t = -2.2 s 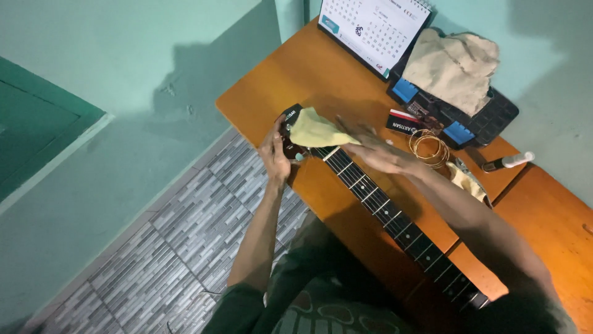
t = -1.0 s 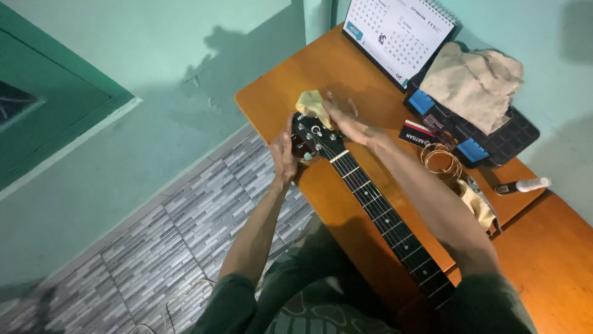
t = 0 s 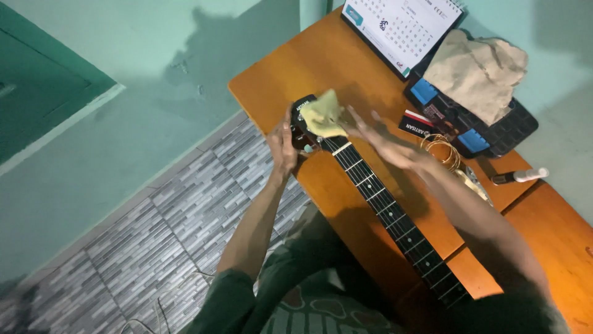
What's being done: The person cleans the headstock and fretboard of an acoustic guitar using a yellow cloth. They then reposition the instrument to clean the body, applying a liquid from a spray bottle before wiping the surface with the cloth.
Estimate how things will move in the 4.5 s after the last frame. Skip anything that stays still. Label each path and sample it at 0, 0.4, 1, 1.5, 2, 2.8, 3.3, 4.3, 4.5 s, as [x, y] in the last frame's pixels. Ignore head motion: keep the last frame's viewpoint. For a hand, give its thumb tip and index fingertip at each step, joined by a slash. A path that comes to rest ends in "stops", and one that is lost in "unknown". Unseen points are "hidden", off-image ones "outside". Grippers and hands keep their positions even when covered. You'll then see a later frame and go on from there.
acoustic travel guitar: [402, 228] [401, 230] [401, 230] [399, 231] [398, 227] [400, 229] [401, 231] [444, 278] [432, 264]
yellow cleaning cloth: [323, 115] [316, 104] [332, 113] [332, 109] [307, 93] [308, 97] [312, 96] [352, 132] [343, 126]
right hand: [324, 92]/[326, 87] [319, 86]/[319, 94] [343, 118]/[341, 104] [338, 105]/[342, 98] [309, 82]/[317, 76] [308, 83]/[312, 82] [307, 84]/[318, 78] [387, 156]/[387, 143] [353, 137]/[348, 122]

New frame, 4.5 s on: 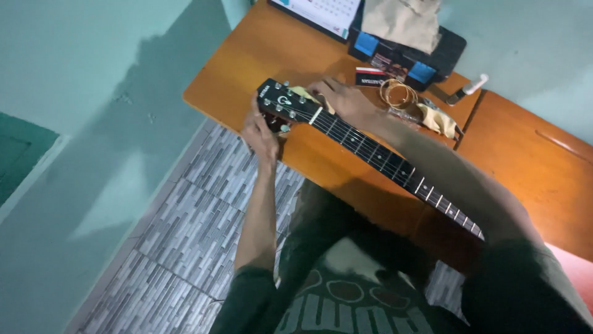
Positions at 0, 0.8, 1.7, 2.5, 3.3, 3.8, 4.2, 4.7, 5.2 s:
acoustic travel guitar: [426, 191] [458, 209] [458, 209] [446, 207] [453, 194] [451, 191] [466, 194] [462, 197] [447, 189]
yellow cleaning cloth: [308, 96] [366, 152] [311, 111] [372, 154] [423, 178] [586, 281] [358, 138] [397, 172] [591, 285]
left hand: [255, 114]/[257, 95] [255, 115]/[257, 98] [258, 113]/[258, 99] [276, 126]/[278, 109] [357, 122]/[355, 116] [347, 126]/[356, 107] [295, 114]/[300, 85] [292, 115]/[297, 92] [296, 128]/[300, 96]
right hand: [320, 103]/[311, 91] [376, 179]/[367, 158] [302, 119]/[317, 91] [345, 144]/[358, 121] [411, 171]/[418, 144] [573, 246]/[582, 227] [350, 118]/[356, 107] [394, 147]/[405, 122] [570, 248]/[579, 225]

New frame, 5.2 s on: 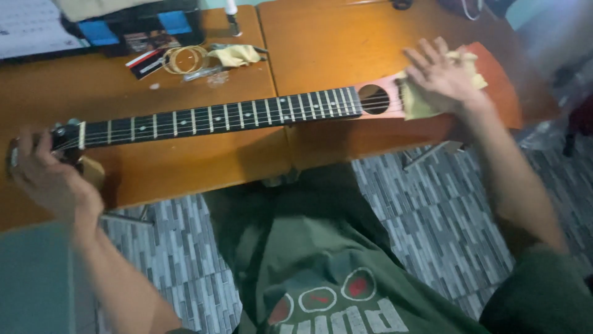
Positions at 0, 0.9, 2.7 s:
acoustic travel guitar: [301, 108] [318, 105] hidden
yellow cleaning cloth: [437, 88] [249, 122] [216, 93]
left hand: [60, 167]/[48, 133] [56, 168]/[48, 135] [110, 178]/[82, 168]
right hand: [403, 74]/[396, 53] [217, 104]/[209, 73] unknown

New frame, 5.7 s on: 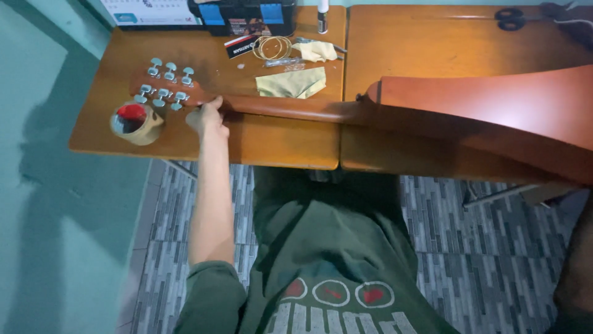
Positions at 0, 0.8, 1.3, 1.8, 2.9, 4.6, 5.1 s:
acoustic travel guitar: [371, 107] [368, 105] [369, 110] [368, 112] [370, 108] [348, 115] [350, 111]
small spray bottle: [322, 16] [322, 16] [322, 16] [295, 66] [321, 107] outside outside
roll of tan tape: [137, 123] [137, 123] [137, 123] [137, 123] [137, 123] [137, 123] [125, 140]
left hand: [224, 92]/[209, 98] [219, 77]/[193, 84] [240, 103]/[244, 94] [249, 100]/[252, 95] [315, 89]/[340, 74] [261, 117]/[245, 109] [147, 137]/[109, 132]

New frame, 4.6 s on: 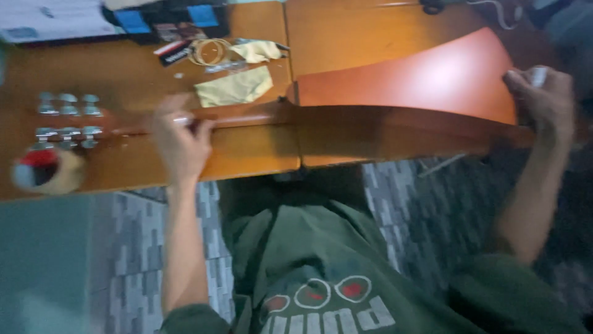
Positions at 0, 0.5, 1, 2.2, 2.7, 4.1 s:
acoustic travel guitar: [296, 104] [298, 100] [299, 96] [294, 100] [276, 104] [273, 106]
small spray bottle: [537, 79] [536, 75] [535, 71] [519, 97] [500, 99] [458, 96]
roll of tan tape: [48, 172] [40, 170] [39, 22] [75, 52] stops
left hand: [204, 119]/[184, 113] [71, 162]/[16, 164] [44, 7]/[31, 7] [204, 130]/[185, 112] [194, 128]/[171, 112] [167, 113]/[168, 113]

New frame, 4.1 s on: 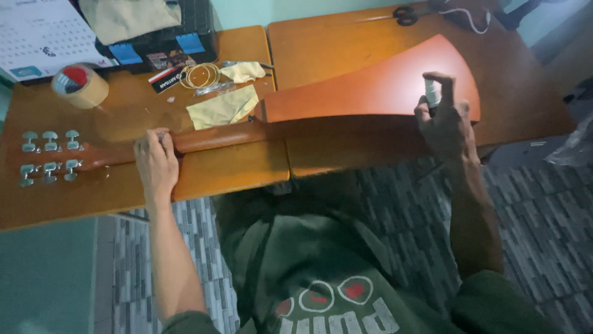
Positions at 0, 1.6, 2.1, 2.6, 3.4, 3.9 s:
yellow cleaning cloth: [223, 108] [228, 108] [226, 67] [350, 15] [456, 70] [420, 63]
small spray bottle: [433, 95] [243, 28] [236, 37] stops
left hand: [163, 134]/[165, 135] [250, 113]/[252, 113] [202, 68]/[206, 65] [353, 36]/[368, 27] [256, 132]/[242, 90] [279, 136]/[262, 114]
right hand: [429, 103]/[432, 74] [244, 36]/[248, 26] [248, 50]/[252, 7] unknown

